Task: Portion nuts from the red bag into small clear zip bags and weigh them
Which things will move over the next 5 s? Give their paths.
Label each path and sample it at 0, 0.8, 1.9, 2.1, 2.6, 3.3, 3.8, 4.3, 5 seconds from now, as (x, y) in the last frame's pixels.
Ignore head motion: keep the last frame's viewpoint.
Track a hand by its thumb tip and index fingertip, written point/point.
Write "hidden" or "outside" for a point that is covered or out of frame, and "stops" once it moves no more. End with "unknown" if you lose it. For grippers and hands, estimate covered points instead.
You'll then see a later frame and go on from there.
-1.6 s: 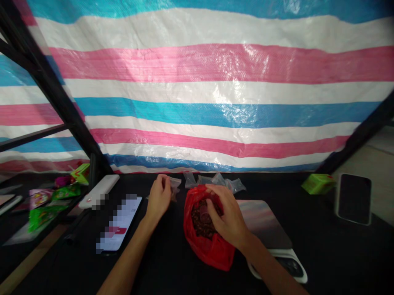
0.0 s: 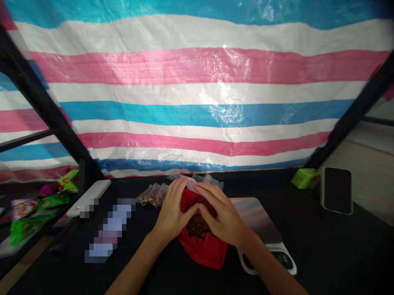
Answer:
red plastic bag of nuts: (203, 232) (203, 232) (203, 232) (200, 214) (196, 210) (199, 211) (200, 213) (202, 211) (200, 209)
small clear scoop cup: hidden (199, 217) (207, 209) (205, 205) (207, 213) (205, 208) (205, 208) (207, 207) (203, 208)
small clear zip bag: (191, 184) (170, 184) (171, 192) (180, 202) (169, 190) (175, 193) stops
left hand: (195, 202)/(188, 180) (171, 183)/(174, 190) (181, 193)/(178, 191) (193, 210)/(183, 206) (184, 202)/(178, 190) (188, 203)/(186, 197) (184, 211)/(185, 202) (186, 212)/(187, 200) (186, 205)/(186, 197)
right hand: (202, 206)/(193, 187) (211, 219)/(192, 214) (207, 215)/(201, 206) (208, 208)/(199, 199) (208, 219)/(202, 213) (204, 215)/(197, 206) (206, 213)/(199, 204) (209, 211)/(202, 204) (207, 214)/(197, 205)

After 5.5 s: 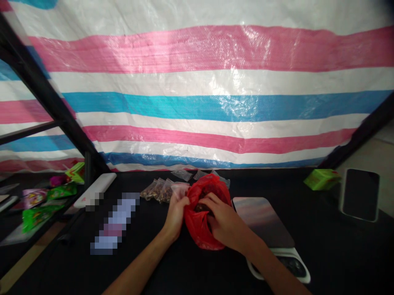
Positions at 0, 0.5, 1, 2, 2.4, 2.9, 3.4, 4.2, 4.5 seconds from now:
red plastic bag of nuts: (207, 211) (206, 220) (206, 220) (206, 220) (208, 217) (210, 220) (205, 220) (209, 222) (209, 222)
small clear scoop cup: (204, 208) (204, 196) (202, 201) (209, 196) (216, 197) (209, 208) (205, 202) (199, 203) (207, 193)
small clear zip bag: (180, 192) (190, 194) (193, 203) (185, 195) (189, 198) (187, 198) (185, 194) (192, 206) (186, 195)
left hand: (191, 202)/(191, 192) (189, 197)/(192, 192) (197, 206)/(200, 197) (193, 193)/(189, 195) (202, 204)/(194, 200) (201, 202)/(194, 199) (197, 197)/(192, 194) (196, 209)/(201, 202) (193, 198)/(190, 199)
right hand: (211, 217)/(196, 207) (208, 205)/(202, 192) (204, 207)/(197, 197) (216, 198)/(205, 192) (225, 205)/(214, 197) (218, 213)/(205, 204) (213, 208)/(204, 200) (199, 211)/(195, 198) (211, 197)/(206, 191)

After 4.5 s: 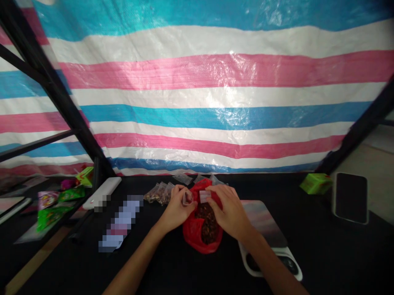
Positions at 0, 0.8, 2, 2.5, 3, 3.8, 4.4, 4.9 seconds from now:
small clear scoop cup: (205, 196) (219, 198) (202, 217) (201, 210) (207, 194) (205, 195) (208, 204) (208, 205)
small clear zip bag: (186, 198) (178, 229) (177, 219) (172, 214) (197, 194) (197, 200) (187, 191) (189, 195)
left hand: (193, 201)/(190, 201) (188, 223)/(183, 231) (190, 215)/(187, 216) (183, 207)/(178, 208) (201, 201)/(203, 198) (204, 202)/(205, 198) (193, 193)/(192, 193) (191, 200)/(193, 198)
right hand: (209, 200)/(204, 194) (216, 197)/(216, 193) (207, 222)/(200, 217) (210, 217)/(201, 207) (211, 201)/(206, 191) (210, 199)/(203, 190) (215, 207)/(206, 202) (212, 209)/(208, 203)

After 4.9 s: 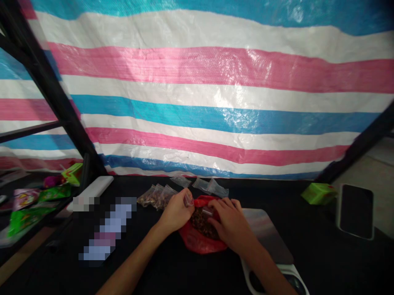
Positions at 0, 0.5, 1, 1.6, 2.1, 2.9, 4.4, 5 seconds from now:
small clear scoop cup: (208, 211) (206, 212) (204, 213) (202, 204) (210, 198) (200, 220) (206, 197) (201, 221)
small clear zip bag: (188, 200) (186, 197) (187, 197) (195, 208) (194, 202) (187, 202) (198, 207) (185, 193)
left hand: (189, 206)/(192, 203) (194, 204)/(193, 201) (193, 197)/(193, 196) (201, 210)/(204, 202) (202, 203)/(199, 203) (191, 209)/(191, 207) (211, 212)/(209, 202) (197, 198)/(189, 185)
right hand: (213, 216)/(208, 210) (212, 217)/(205, 210) (212, 219)/(203, 212) (210, 209)/(200, 201) (214, 205)/(208, 194) (205, 227)/(201, 218) (216, 207)/(209, 198) (205, 219)/(200, 201)

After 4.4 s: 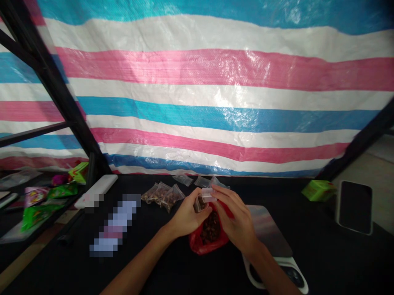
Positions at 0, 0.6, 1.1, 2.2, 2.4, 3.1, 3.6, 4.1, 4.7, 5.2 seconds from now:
small clear scoop cup: (207, 194) (203, 217) hidden (203, 213) stops
small clear zip bag: (199, 203) (187, 190) (207, 205) (258, 229) (258, 229) (254, 220) (210, 224) (248, 216) (255, 226) (250, 222)
left hand: (212, 208)/(210, 199) (199, 194)/(191, 182) (214, 223)/(213, 197) (192, 195)/(198, 199) (190, 194)/(196, 197) stops
right hand: (217, 203)/(210, 194) (207, 215)/(201, 198) (219, 204)/(218, 205) (278, 197)/(272, 196) (272, 202)/(267, 199) (248, 221)/(248, 205) (218, 231)/(203, 215) (242, 222)/(240, 203) (264, 224)/(260, 209) (256, 215)/(238, 206)

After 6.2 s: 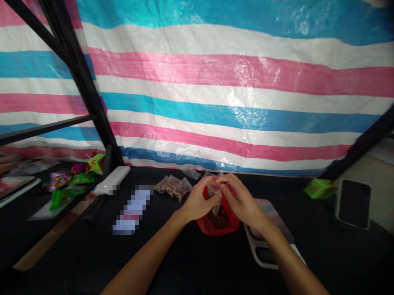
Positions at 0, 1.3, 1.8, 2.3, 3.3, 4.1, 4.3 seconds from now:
small clear scoop cup: hidden hidden (212, 210) (212, 197) (211, 212) (214, 205) (214, 205)
small clear zip bag: (215, 195) (218, 192) (195, 183) (195, 182) (196, 182) (265, 215) (266, 216)
left hand: (220, 194)/(218, 179) (221, 199)/(222, 183) (197, 177)/(196, 173) (198, 180)/(197, 172) (201, 180)/(198, 169) (207, 188)/(209, 176) (207, 188)/(209, 177)
right hand: (225, 185)/(219, 185) (229, 194)/(221, 186) (215, 214)/(210, 208) (217, 199)/(215, 196) (219, 203)/(215, 189) (260, 194)/(259, 198) (272, 190)/(262, 191)

